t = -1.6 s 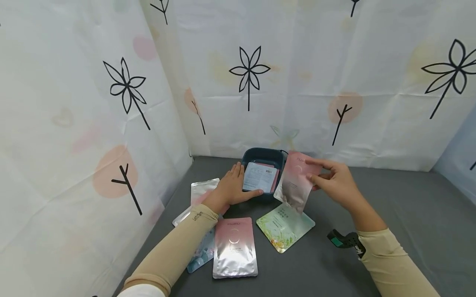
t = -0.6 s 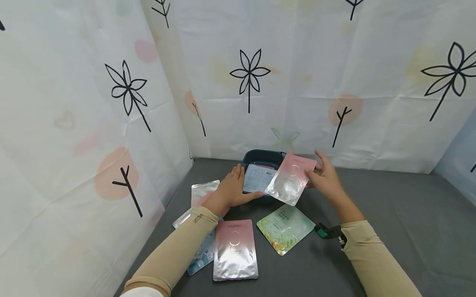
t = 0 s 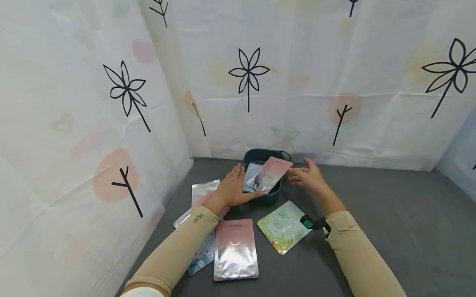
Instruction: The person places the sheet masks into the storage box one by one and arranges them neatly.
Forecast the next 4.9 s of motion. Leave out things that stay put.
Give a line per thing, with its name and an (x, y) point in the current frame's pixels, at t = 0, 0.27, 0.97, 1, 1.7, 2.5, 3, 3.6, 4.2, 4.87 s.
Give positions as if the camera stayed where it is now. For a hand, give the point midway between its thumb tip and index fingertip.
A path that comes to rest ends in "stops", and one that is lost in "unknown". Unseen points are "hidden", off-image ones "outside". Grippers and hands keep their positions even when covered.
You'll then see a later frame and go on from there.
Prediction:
pink and silver sheet mask packet: (271, 175) (269, 174) (262, 176) (262, 176) (254, 174) stops
right hand: (297, 163) (288, 169) (280, 170) (280, 170) (291, 183) (306, 214) (303, 219) (299, 223) stops

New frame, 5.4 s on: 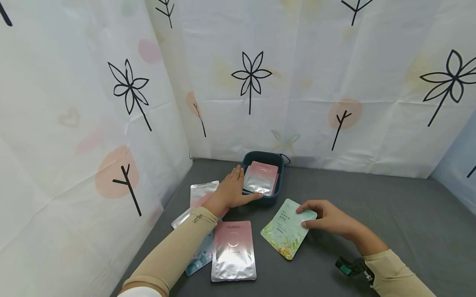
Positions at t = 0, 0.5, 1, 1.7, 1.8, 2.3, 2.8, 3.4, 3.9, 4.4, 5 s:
green floral sheet mask packet: (289, 229) (290, 221) (292, 197) (290, 185) (289, 185) (282, 182) (274, 181) (260, 180) stops
right hand: (298, 220) (298, 212) (304, 191) (300, 175) (298, 176) (289, 173) (284, 170) (280, 170) (278, 179) (271, 206) (250, 222)

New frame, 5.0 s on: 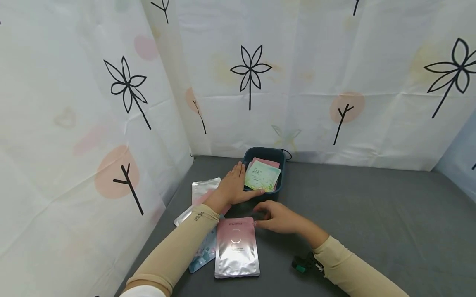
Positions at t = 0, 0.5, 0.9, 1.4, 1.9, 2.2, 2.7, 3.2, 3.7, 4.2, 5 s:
pink and silver sheet mask packet: (237, 247) (237, 247) (238, 251) (239, 259) (247, 257) (256, 249) (266, 216) (286, 181) (296, 174) (280, 173) (274, 174)
right hand: (252, 219) (242, 233) (242, 241) (246, 245) (251, 240) (255, 229) (268, 197) (296, 167) (309, 162) (290, 162) (289, 168)

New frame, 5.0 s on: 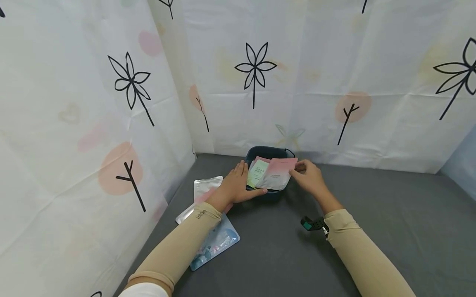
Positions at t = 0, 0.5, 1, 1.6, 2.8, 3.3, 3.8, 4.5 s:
pink and silver sheet mask packet: (277, 173) (266, 175) (267, 174) stops
pink and silver sheet mask packet: (198, 209) (198, 209) (198, 209) (198, 209) (209, 207) (211, 207) (213, 205) (212, 189)
left hand: (255, 177) (255, 177) (255, 177) (230, 172) (204, 201) (205, 200) (207, 198) (208, 180)
right hand: (292, 168) (281, 171) (274, 173) (266, 174) (261, 173) (262, 173) unknown

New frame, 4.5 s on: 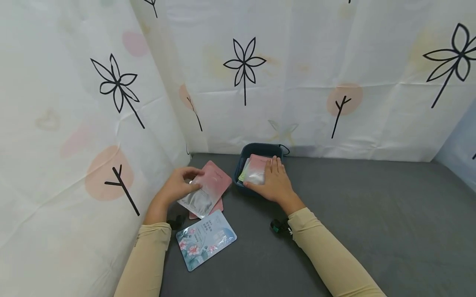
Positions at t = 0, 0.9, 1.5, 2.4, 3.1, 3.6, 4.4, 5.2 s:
pink and silver sheet mask packet: (205, 189) (212, 178) (217, 164) (240, 152) (251, 161) (256, 170) stops
pink and silver sheet mask packet: (208, 206) (208, 206) (208, 206) (208, 206) (208, 206) (208, 206) (208, 206) (202, 197)
left hand: (201, 180) (204, 171) (210, 159) (232, 146) (244, 152) (240, 156) (194, 175) (193, 184)

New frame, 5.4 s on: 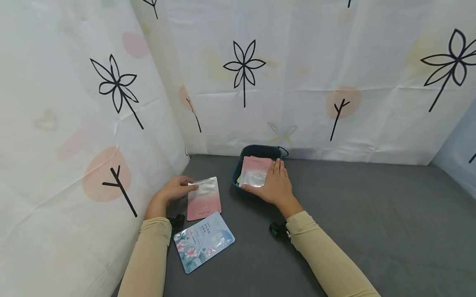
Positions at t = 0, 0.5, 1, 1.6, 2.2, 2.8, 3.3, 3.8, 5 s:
pink and silver sheet mask packet: (204, 198) (204, 198) (204, 199) (202, 197) (205, 188) (210, 177) (215, 168) (223, 156) (239, 158)
left hand: (194, 186) (197, 192) (196, 193) (197, 190) (198, 178) (200, 166) (205, 157) (214, 145) (230, 146)

